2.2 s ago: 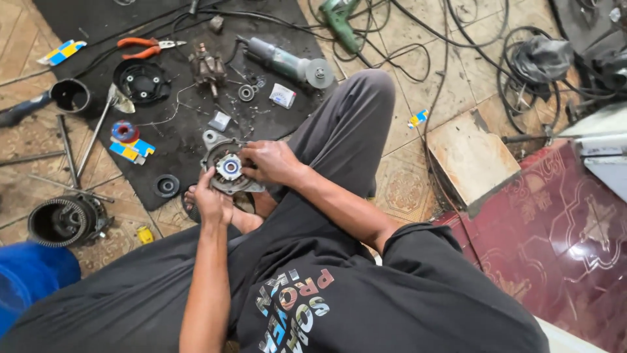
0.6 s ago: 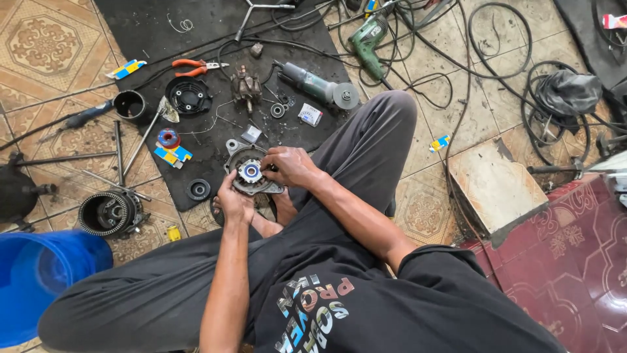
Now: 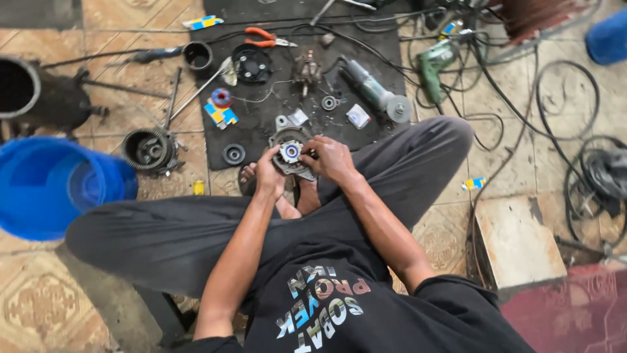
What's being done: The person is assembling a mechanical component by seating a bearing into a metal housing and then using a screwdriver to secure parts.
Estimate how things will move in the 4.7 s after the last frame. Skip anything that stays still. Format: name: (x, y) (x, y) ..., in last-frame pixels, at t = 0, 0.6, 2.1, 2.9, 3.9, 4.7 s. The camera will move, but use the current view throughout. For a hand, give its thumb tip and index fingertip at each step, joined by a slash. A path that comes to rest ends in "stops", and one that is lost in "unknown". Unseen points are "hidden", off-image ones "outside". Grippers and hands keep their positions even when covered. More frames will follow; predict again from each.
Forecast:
left hand: (277, 146)/(276, 145) (279, 145)/(278, 147) (279, 144)/(276, 144) (277, 145)/(273, 144) (275, 143)/(268, 144) (278, 144)/(264, 145)

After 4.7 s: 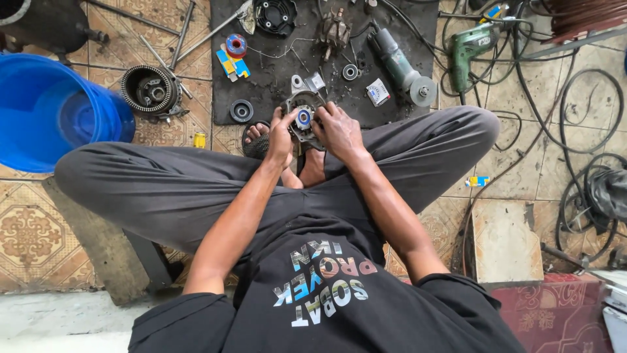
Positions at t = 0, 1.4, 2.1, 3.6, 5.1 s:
round metal alternator housing with blue bearing: (305, 117) (303, 113) (303, 114) (319, 89) (332, 123)
screwdriver with black and yellow handle: hidden hidden hidden (622, 164) (440, 40)
left hand: (294, 106)/(277, 104) (300, 112)/(291, 104) (303, 103)/(278, 99) (292, 82)/(312, 68) (304, 114)/(309, 101)
right hand: (314, 124)/(319, 119) (310, 121)/(319, 126) (310, 121)/(317, 119) (618, 163)/outside (424, 43)/outside

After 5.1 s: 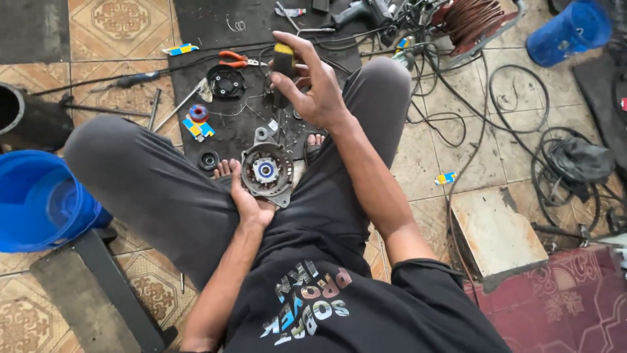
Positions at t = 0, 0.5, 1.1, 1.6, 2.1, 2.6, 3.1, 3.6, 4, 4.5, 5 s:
screwdriver with black and yellow handle: (281, 76) (276, 97) (275, 99) (273, 101) (273, 102) (273, 101) (274, 102) (273, 103) (273, 103) (273, 105) (283, 113)
left hand: (238, 166)/(244, 158) (241, 165)/(254, 157) (241, 166)/(252, 157) (240, 166)/(255, 157) (240, 166)/(256, 156) (242, 163)/(240, 158) (241, 162)/(249, 155) (240, 163)/(252, 156) (244, 163)/(243, 157) (243, 163)/(239, 159) (244, 169)/(260, 158)
right hand: (274, 82)/(279, 35) (269, 108)/(268, 66) (269, 112)/(266, 70) (268, 116)/(264, 73) (268, 116)/(264, 75) (266, 113)/(264, 72) (267, 111)/(264, 71) (265, 113)/(263, 73) (264, 114)/(263, 74) (266, 116)/(264, 76) (275, 123)/(275, 83)

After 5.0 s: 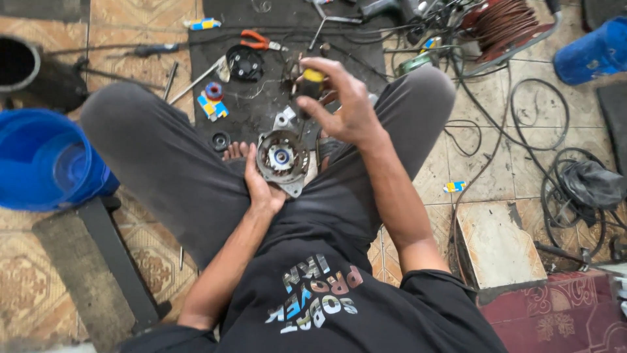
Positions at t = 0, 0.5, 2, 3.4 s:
screwdriver with black and yellow handle: (308, 94) (310, 109) (298, 128) (304, 121)
right hand: (297, 104)/(305, 61) (305, 119)/(314, 77) (303, 138)/(294, 108) (307, 129)/(304, 95)

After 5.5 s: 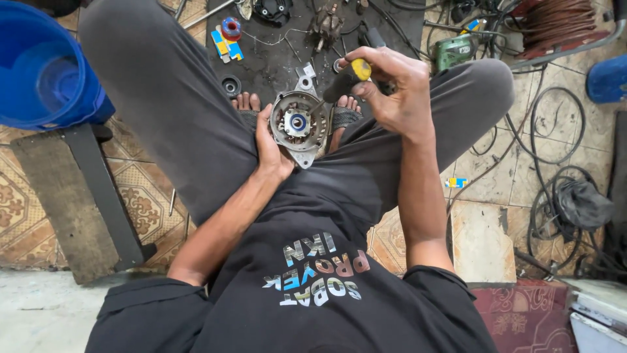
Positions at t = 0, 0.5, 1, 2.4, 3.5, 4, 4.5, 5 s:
round metal alternator housing with blue bearing: (299, 121) (297, 121) (295, 120) (282, 107) (296, 115) stops
screwdriver with black and yellow handle: (342, 84) (337, 85) (335, 84) (343, 72) (322, 101) (321, 105) (316, 111) (319, 112)
left hand: (264, 110)/(283, 103) (264, 110)/(283, 103) (267, 109)/(286, 103) (246, 105)/(244, 98) (264, 105)/(283, 97) (265, 105)/(283, 98) (268, 105)/(287, 101) (270, 106)/(293, 101)
right hand: (343, 88)/(348, 56) (338, 87)/(346, 54) (336, 92)/(344, 57) (352, 74)/(372, 40) (339, 96)/(335, 66) (339, 99)/(330, 64) (321, 121)/(318, 78) (314, 125)/(312, 80)

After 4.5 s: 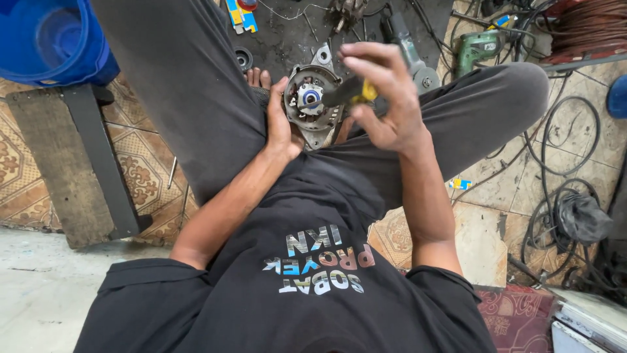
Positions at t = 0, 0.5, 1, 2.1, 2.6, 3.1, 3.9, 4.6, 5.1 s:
round metal alternator housing with blue bearing: (312, 97) (313, 99) (316, 102) (311, 107) (314, 103) (311, 103) (312, 104) (315, 109) (317, 110)
screwdriver with black and yellow handle: (343, 95) (345, 97) (349, 98) (344, 110) (346, 92) (336, 97) (341, 98) (334, 108) (341, 113)
left hand: (284, 83)/(303, 80) (285, 84)/(310, 81) (292, 81)/(288, 76) (284, 84)/(290, 78) (287, 85)/(295, 80) (282, 88)/(300, 84) (284, 88)/(303, 86) stops
right hand: (346, 107)/(349, 60) (338, 110)/(342, 60) (344, 114)/(349, 78) (364, 126)/(338, 85) (355, 104)/(358, 55) (346, 110)/(342, 84) (371, 108)/(337, 82) (353, 112)/(354, 96) (359, 119)/(353, 99)

